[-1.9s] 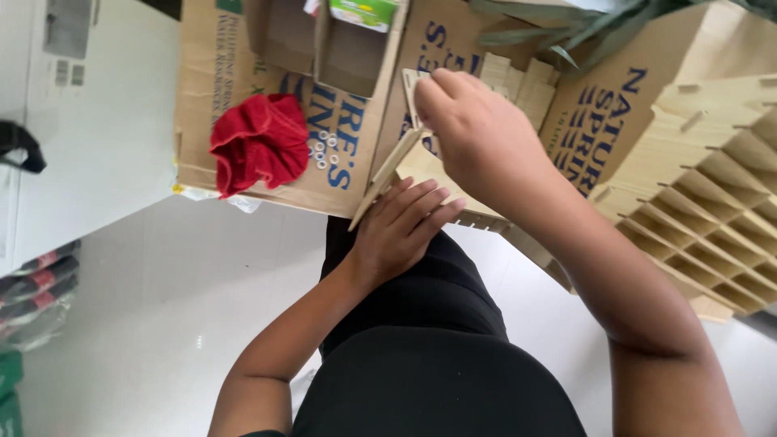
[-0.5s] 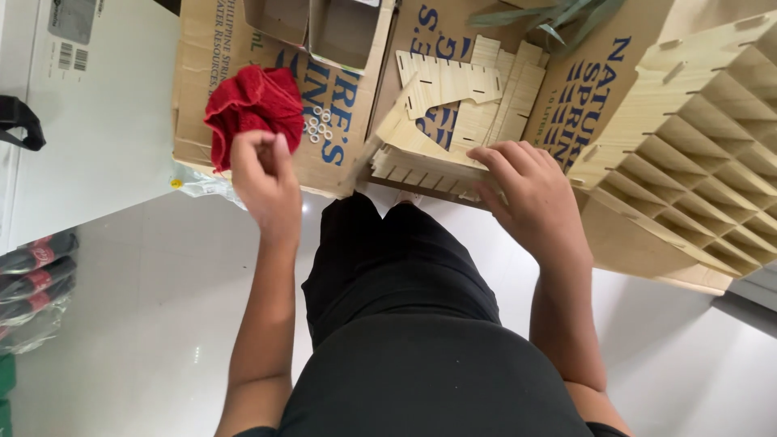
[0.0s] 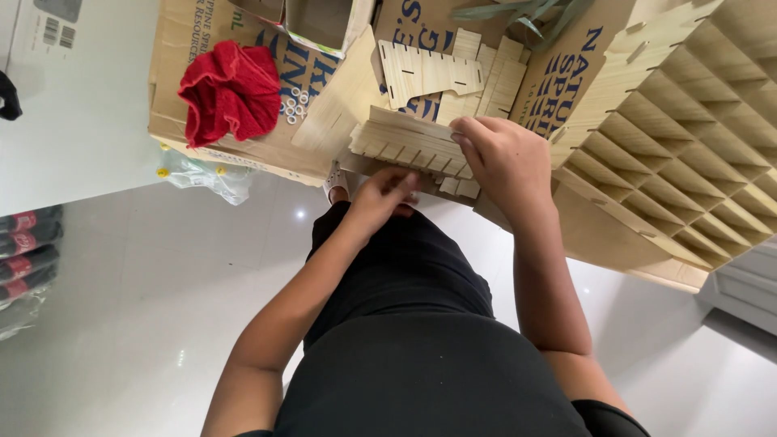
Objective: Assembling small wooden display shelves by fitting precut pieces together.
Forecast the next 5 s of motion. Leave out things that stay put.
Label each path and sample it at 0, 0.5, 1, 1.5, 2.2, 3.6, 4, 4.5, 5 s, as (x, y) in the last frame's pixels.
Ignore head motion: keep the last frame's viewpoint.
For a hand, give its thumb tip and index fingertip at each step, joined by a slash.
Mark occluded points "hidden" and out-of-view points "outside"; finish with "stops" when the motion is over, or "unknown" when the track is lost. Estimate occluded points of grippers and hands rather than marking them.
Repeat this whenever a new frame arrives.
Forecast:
partly assembled wooden shelf: (401, 126) (405, 127) (408, 127) (404, 126) (399, 127) (395, 120) (403, 125) (374, 123) (356, 114)
slotted wooden strip: (407, 151) (410, 151) (412, 152) (405, 150) (403, 155) (402, 159) (351, 183) (223, 107) (256, 86)
left hand: (410, 176)/(414, 177) (412, 150)/(418, 162) (412, 152)/(417, 162) (418, 155)/(421, 154) (416, 159)/(419, 152) (418, 165)/(423, 162) (375, 192)/(376, 176) (238, 128)/(226, 113) (252, 111)/(230, 82)
right hand: (455, 134)/(459, 130) (456, 133)/(464, 128) (460, 143)/(474, 138) (504, 163)/(479, 128) (478, 163)/(474, 149) (481, 142)/(481, 133) (474, 158)/(483, 135) (429, 146)/(430, 125) (414, 132)/(407, 109)

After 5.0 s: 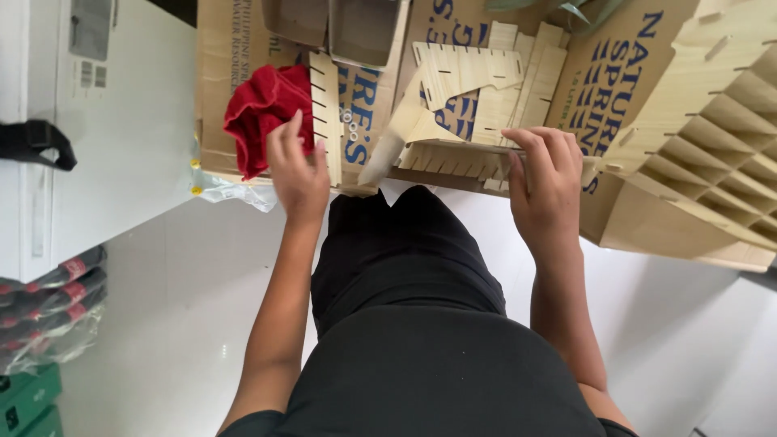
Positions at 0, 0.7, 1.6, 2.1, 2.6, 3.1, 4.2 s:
partly assembled wooden shelf: (449, 141) (523, 155) (482, 125) (493, 128) (496, 127) (480, 112) (475, 118)
slotted wooden strip: (325, 115) (332, 138) stops
left hand: (321, 140)/(299, 113) (496, 164)/(521, 138) (406, 156)/(395, 157) (435, 97)/(422, 81) (446, 114)/(446, 67) (450, 134)/(452, 139) (431, 159)/(416, 149)
right hand: (513, 155)/(509, 134) (594, 217)/(622, 205) (524, 150)/(522, 146) (543, 143)/(543, 141) (530, 136)/(552, 130) (525, 132)/(530, 110) (462, 186)/(459, 182)

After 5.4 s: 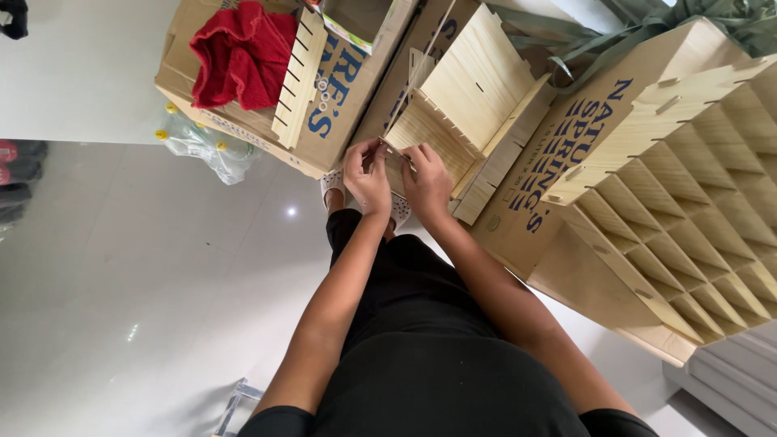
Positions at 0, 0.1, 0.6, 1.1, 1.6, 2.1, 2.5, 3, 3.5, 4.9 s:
partly assembled wooden shelf: (464, 112) (464, 112) (460, 105) (461, 108) (459, 104) (458, 99) (463, 99) (457, 96) (462, 94) (466, 94)
left hand: (383, 144)/(376, 142) (383, 143)/(375, 140) (380, 143)/(373, 138) (383, 144)/(379, 145) (373, 148)/(377, 138) (373, 153)/(378, 143) (336, 141)/(331, 141) (364, 149)/(360, 148) (388, 144)/(384, 139) (381, 141)/(382, 137)
right hand: (402, 160)/(403, 154) (403, 159)/(405, 153) (402, 158)/(404, 152) (404, 159)/(405, 153) (406, 157)/(406, 150) (409, 158)/(406, 151) (409, 153)/(411, 148) (409, 153)/(411, 147) (413, 153)/(415, 149) (415, 151)/(417, 146)

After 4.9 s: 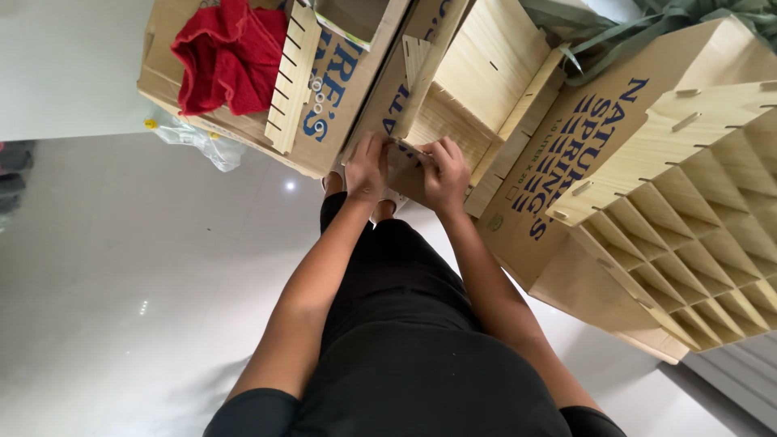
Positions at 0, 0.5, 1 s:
left hand: (384, 143)/(385, 139) (379, 156)/(377, 147) (324, 114)/(316, 115)

